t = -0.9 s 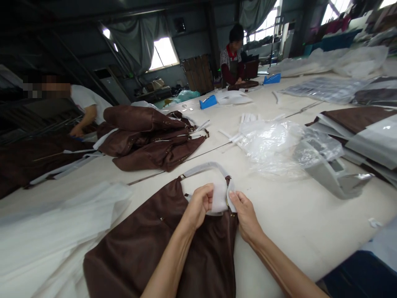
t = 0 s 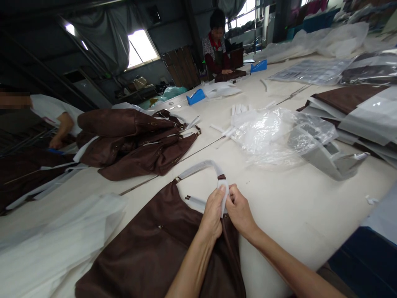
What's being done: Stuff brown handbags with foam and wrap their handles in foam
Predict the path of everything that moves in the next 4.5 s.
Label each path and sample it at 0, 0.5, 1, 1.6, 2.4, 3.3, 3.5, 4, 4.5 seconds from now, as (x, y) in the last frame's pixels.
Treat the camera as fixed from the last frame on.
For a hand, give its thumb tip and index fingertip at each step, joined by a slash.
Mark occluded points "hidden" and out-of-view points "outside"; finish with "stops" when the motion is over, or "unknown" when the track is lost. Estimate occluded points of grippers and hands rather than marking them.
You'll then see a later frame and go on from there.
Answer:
brown leather handbag: (166, 252) (162, 263) (162, 263) (161, 267) (180, 212) (185, 214) (188, 211) (152, 267) (154, 284)
small white foam sheet: (223, 195) (221, 194) (217, 194) (220, 195) (227, 192) (229, 190) (229, 191) (234, 192) (236, 192)
piece of clear tape: hidden hidden hidden hidden hidden (362, 149) (375, 157) (370, 168) (264, 200)
left hand: (228, 186)/(231, 187) (220, 184)/(224, 190) (217, 185)/(220, 191) (217, 195)/(225, 196) (231, 189)/(231, 196) (235, 190)/(233, 196) (237, 190)/(234, 194) (231, 193)/(235, 197) (232, 194)/(236, 201)
right hand: (225, 193)/(228, 199) (221, 207)/(222, 206) (216, 212)/(220, 213) (224, 204)/(223, 209) (318, 176)/(314, 179) (365, 144)/(370, 149) (379, 158)/(384, 165) (366, 170)/(374, 171) (264, 199)/(272, 205)

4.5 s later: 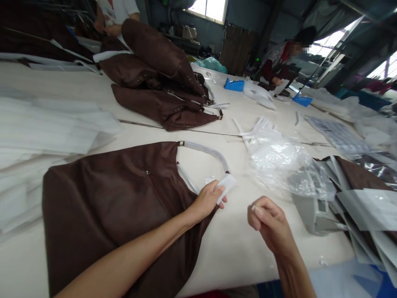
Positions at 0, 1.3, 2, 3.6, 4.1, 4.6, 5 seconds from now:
brown leather handbag: (121, 214) (127, 207) (128, 211) (171, 181) (191, 211) (170, 211) (161, 220)
small white foam sheet: (225, 187) (221, 187) (230, 192) (254, 221) stops
piece of clear tape: (254, 208) (226, 191) hidden hidden hidden hidden hidden
left hand: (226, 186)/(224, 194) (223, 182)/(225, 190) (230, 187)/(223, 178) (181, 146)/(175, 150) (209, 172)/(197, 169) (202, 166)/(196, 168) (200, 165)/(196, 172)
right hand: (256, 207)/(257, 216) (223, 190)/(222, 195) (224, 190)/(230, 203) (186, 236)/(182, 226) (271, 191)/(267, 188) unknown

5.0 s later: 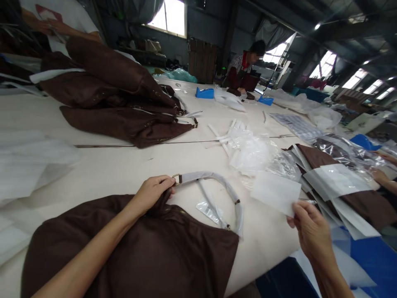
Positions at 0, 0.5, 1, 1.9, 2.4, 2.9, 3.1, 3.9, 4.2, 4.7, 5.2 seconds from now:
brown leather handbag: (140, 252) (148, 270) (150, 263) (138, 272) (137, 281) (132, 286) (133, 284) (158, 257) (159, 252) (162, 244) (159, 248)
small white foam sheet: (275, 192) (209, 206) (184, 195) (179, 180) (177, 183) (176, 187) (175, 187) (176, 184) (180, 186) (181, 184) (184, 185)
left hand: (178, 180)/(175, 188) (171, 182)/(170, 188) (169, 183)/(168, 189) (172, 183)/(163, 183) (172, 186)/(172, 187) (172, 188)/(174, 187) (173, 188)/(177, 184) (180, 188)/(177, 196) (180, 191)/(180, 198) (181, 190)/(181, 191) (183, 189)/(183, 194)
right hand: (289, 202)/(289, 205) (214, 229)/(216, 224) (182, 204)/(180, 195) (180, 187)/(179, 176) (177, 195)/(178, 186) (193, 198)/(181, 199) (194, 195)/(183, 201) (181, 185)/(184, 180) (193, 193)/(180, 181) (189, 188)/(188, 182) (190, 190)/(190, 182)

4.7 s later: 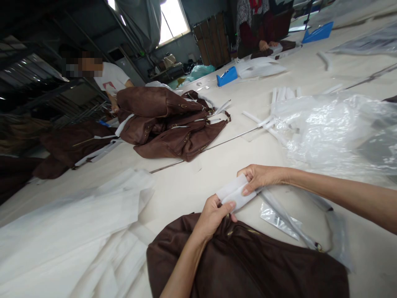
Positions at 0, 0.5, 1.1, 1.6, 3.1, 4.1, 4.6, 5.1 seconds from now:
brown leather handbag: (239, 267) (238, 271) (228, 273) (221, 280) (236, 283) (275, 241) (274, 244) (268, 246)
small white foam sheet: (236, 193) (239, 193) (242, 193) (244, 196) (246, 202) (245, 193) stops
left hand: (238, 202)/(239, 199) (240, 201)/(241, 202) (237, 200)/(240, 197) (232, 203)/(234, 195) (250, 215)/(244, 207) (251, 196)/(244, 207) (250, 198)/(243, 208) (247, 194)/(243, 208)
right hand: (247, 199)/(243, 188) (249, 201)/(245, 188) (243, 192)/(243, 191) (246, 196)/(237, 196) (249, 211)/(255, 208) outside outside outside

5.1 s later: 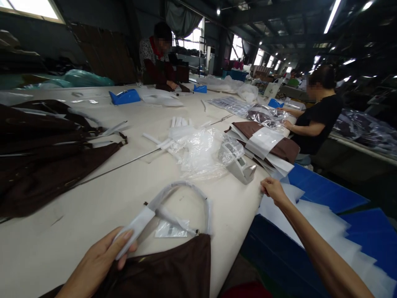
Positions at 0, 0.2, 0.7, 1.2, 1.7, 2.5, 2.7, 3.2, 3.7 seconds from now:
brown leather handbag: (158, 275) outside outside outside outside outside outside outside outside
small white foam sheet: (210, 219) (210, 219) (210, 219) (210, 219) (210, 219) (210, 219) (210, 219) (206, 219) (201, 220)
small white foam sheet: (135, 230) (142, 225) (137, 232) (138, 233) (129, 237) (135, 239) (142, 238) (130, 228) (127, 208)
piece of clear tape: (261, 185) (245, 192) (133, 239) hidden hidden hidden hidden hidden hidden
left hand: (133, 227)/(133, 248) (137, 229)/(136, 246) (129, 236)/(131, 251) (127, 238)/(129, 254) (122, 233)/(129, 244) (133, 234)/(146, 225) (138, 235)/(151, 229) (127, 231)/(125, 246) (4, 282)/(5, 274)
right hand: (259, 181)/(264, 185) (244, 192)/(247, 197) (128, 240)/(143, 247) (131, 241)/(143, 249) (127, 238)/(131, 244) (130, 236)/(141, 234) (137, 225)/(146, 229) (192, 245)/(200, 252) (192, 292)/(195, 276)

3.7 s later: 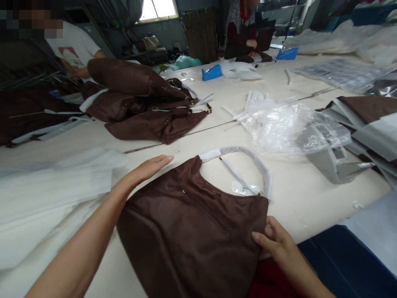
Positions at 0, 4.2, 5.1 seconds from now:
brown leather handbag: (192, 232) (240, 167) (240, 167)
long translucent foam strip: hidden (289, 187) (263, 185)
left hand: (167, 166)/(166, 164) (255, 186)/(246, 175) (217, 121)/(202, 125)
right hand: (254, 229)/(253, 222) (306, 194)/(306, 171) (342, 231)/(343, 234)

